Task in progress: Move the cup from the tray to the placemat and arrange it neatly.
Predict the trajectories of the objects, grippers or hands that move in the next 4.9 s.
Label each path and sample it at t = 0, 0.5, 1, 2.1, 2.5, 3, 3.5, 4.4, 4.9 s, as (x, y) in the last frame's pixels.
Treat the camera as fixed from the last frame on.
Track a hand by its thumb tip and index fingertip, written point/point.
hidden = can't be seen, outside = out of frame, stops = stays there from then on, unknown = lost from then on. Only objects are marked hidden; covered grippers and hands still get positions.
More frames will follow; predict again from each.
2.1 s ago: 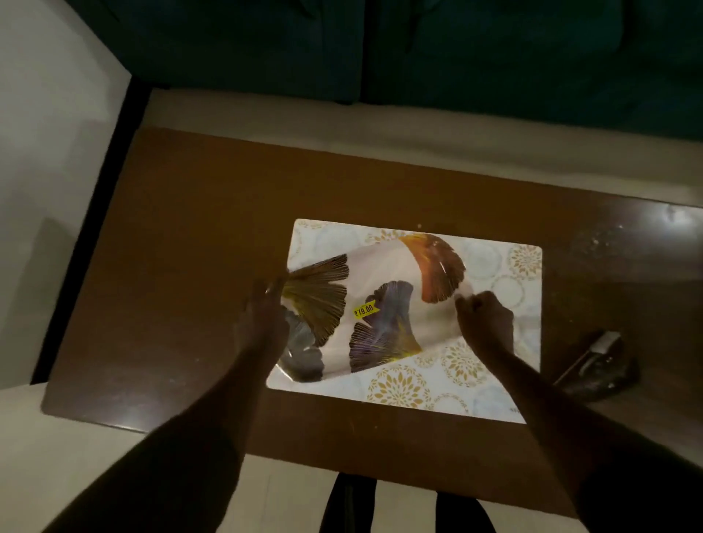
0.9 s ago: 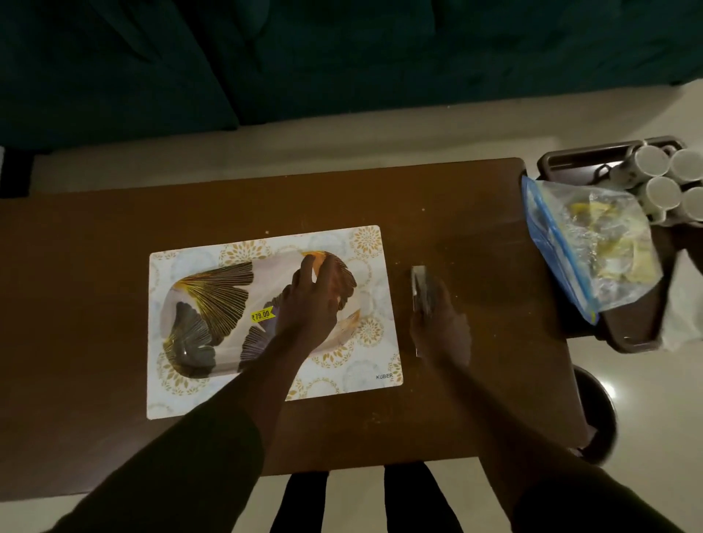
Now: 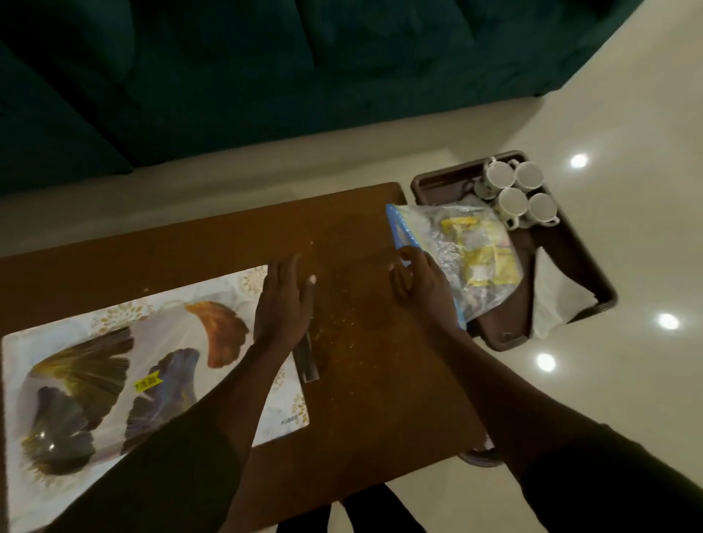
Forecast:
small white cup: (511, 204) (511, 204) (511, 204) (526, 181) (355, 167) (91, 339) (105, 358) (98, 355) (98, 356)
small white cup: (542, 209) (542, 209) (542, 209) (573, 186) (431, 162) (176, 280) (172, 350) (153, 343) (151, 343)
left hand: (311, 274)/(298, 253) (400, 204)/(395, 177) (516, 220)/(500, 189) (549, 189)/(514, 173) (383, 175)/(341, 158) (124, 336)/(75, 338) (132, 356)/(86, 355) (127, 359)/(95, 338) (130, 359)/(80, 334)
right hand: (396, 267)/(399, 256) (501, 246)/(509, 228) (569, 230)/(574, 215) (567, 200)/(582, 176) (434, 186)/(434, 146) (199, 303)/(154, 267) (194, 348)/(143, 340) (141, 367)/(145, 327) (135, 375)/(140, 320)

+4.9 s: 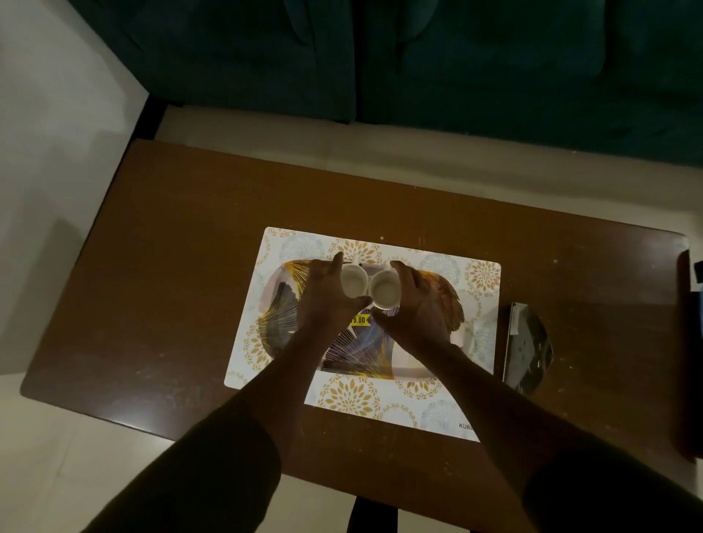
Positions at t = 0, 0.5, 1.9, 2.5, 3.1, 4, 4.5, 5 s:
small white cup: hidden hidden outside outside outside (350, 342) (349, 340) (341, 339)
small white cup: hidden hidden outside outside outside (400, 352) (398, 341) (397, 335)
left hand: (373, 296)/(338, 254) (480, 237)/(455, 210) outside outside outside (346, 365)/(350, 318) (360, 364)/(342, 312) (360, 362)/(334, 312)
right hand: (371, 312)/(393, 267) (535, 224)/(567, 189) outside outside outside (386, 372)/(410, 322) (400, 364)/(400, 315) (388, 352)/(405, 311)

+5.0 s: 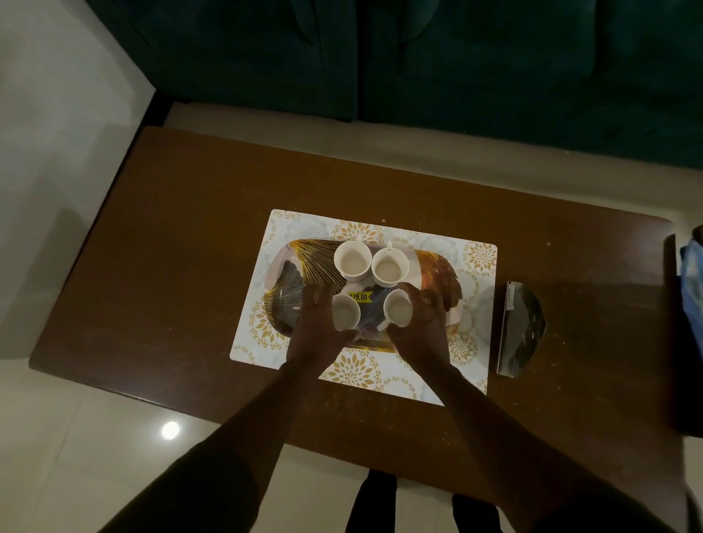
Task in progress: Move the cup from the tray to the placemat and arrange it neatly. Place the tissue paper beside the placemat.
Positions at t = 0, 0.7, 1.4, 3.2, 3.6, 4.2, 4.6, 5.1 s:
small white cup: (344, 312) (345, 300) (345, 298) hidden hidden (339, 298) stops
small white cup: (398, 309) (383, 304) stops
folded white tissue papers: hidden hidden hidden outside outside outside (697, 284) (582, 312)
left hand: (361, 334)/(337, 287) (365, 317)/(336, 288) (365, 312)/(328, 276) unknown
right hand: (389, 324)/(405, 286) (378, 316)/(394, 286) (396, 322)/(412, 292) outside outside outside (651, 306)/(665, 292) (554, 339)/(560, 339)

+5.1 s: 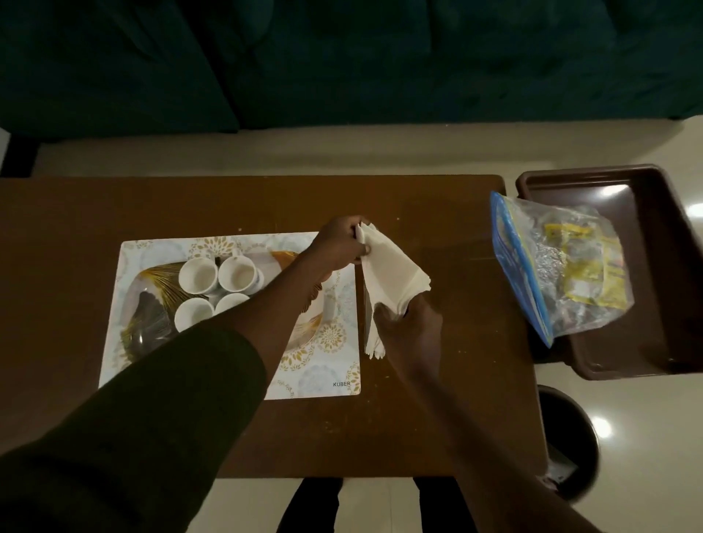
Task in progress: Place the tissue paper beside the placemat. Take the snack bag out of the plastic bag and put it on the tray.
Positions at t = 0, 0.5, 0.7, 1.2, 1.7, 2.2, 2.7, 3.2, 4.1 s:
folded white tissue papers: (390, 280) (390, 286) (384, 291) (378, 306) (378, 305) (388, 283) stops
clear zip bag with blue seal: (560, 266) (560, 266) (560, 266) (560, 266) (560, 266) (560, 266) (578, 260) (611, 190) (537, 237)
yellow Zoff snack packet: (588, 264) (588, 264) (588, 264) (588, 264) (588, 264) (588, 264) (608, 265) (594, 232) (536, 270)
left hand: (367, 252)/(371, 229) (376, 257)/(381, 243) (366, 268)/(374, 257) (365, 259)/(378, 262) (359, 246)/(374, 242) (464, 225)/(455, 212) (549, 242)/(553, 244) (649, 160)/(672, 152) (534, 236)/(547, 213)
right hand: (382, 310)/(389, 308) (377, 308)/(391, 303) (368, 320)/(387, 308) (377, 304)/(384, 295) (374, 297)/(388, 288) (505, 252)/(522, 237) (566, 257)/(570, 254) (677, 182)/(651, 194) (558, 221)/(541, 225)

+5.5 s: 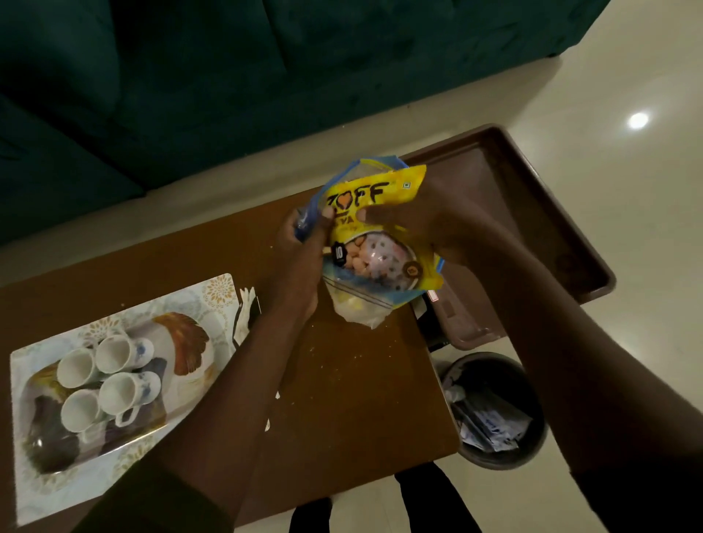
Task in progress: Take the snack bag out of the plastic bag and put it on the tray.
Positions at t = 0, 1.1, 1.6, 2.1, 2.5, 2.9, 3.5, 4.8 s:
clear zip bag with blue seal: (368, 247) (370, 240) (371, 241) (373, 255) (373, 260) (349, 211) (396, 218) (406, 277)
yellow Zoff snack packet: (376, 229) (481, 258) stops
yellow Zoff snack packet: hidden (358, 264) (346, 265) (359, 268) (387, 206) (490, 154) (525, 242) (532, 241)
left hand: (328, 212)/(326, 207) (335, 221)/(337, 213) (331, 250)/(326, 246) (333, 252)/(330, 231) (340, 233)/(324, 217) (326, 206)/(295, 197) (380, 213)/(363, 196) (368, 268)/(345, 229)
right hand: (362, 213)/(358, 205) (501, 201)/(497, 195) (333, 253)/(360, 236) (348, 262)/(350, 265) (406, 191)/(399, 183) (504, 147)/(497, 134) (539, 229)/(547, 208) (443, 250)/(434, 252)

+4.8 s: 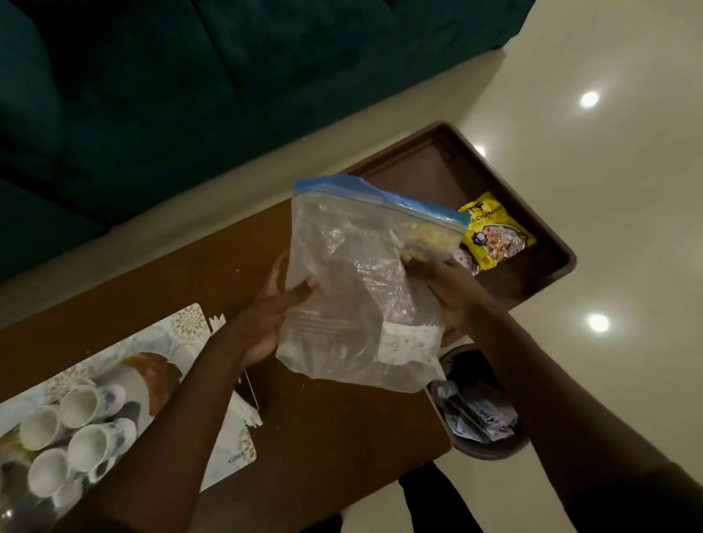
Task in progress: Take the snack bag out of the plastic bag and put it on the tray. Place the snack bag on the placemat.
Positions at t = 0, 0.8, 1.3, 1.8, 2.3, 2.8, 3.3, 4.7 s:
clear zip bag with blue seal: (368, 286) (357, 278) (376, 278) (418, 316) (559, 366) (462, 392) stops
yellow Zoff snack packet: (456, 253) (456, 253) (456, 253) (456, 253) (456, 253) (456, 253) (456, 253) (434, 256)
left hand: (324, 284)/(302, 246) (310, 276)/(304, 253) (354, 273)/(359, 277) (432, 322)/(451, 324) (552, 356)/(547, 330) (490, 379)/(489, 365) (472, 335)/(478, 327) (454, 262)/(421, 247)
right hand: (400, 254)/(394, 257) (413, 285)/(421, 257) (422, 277)/(431, 270) (437, 319)/(460, 286) (588, 367)/(619, 357) (527, 393)/(542, 382) (552, 315)/(546, 302) (478, 238)/(490, 225)

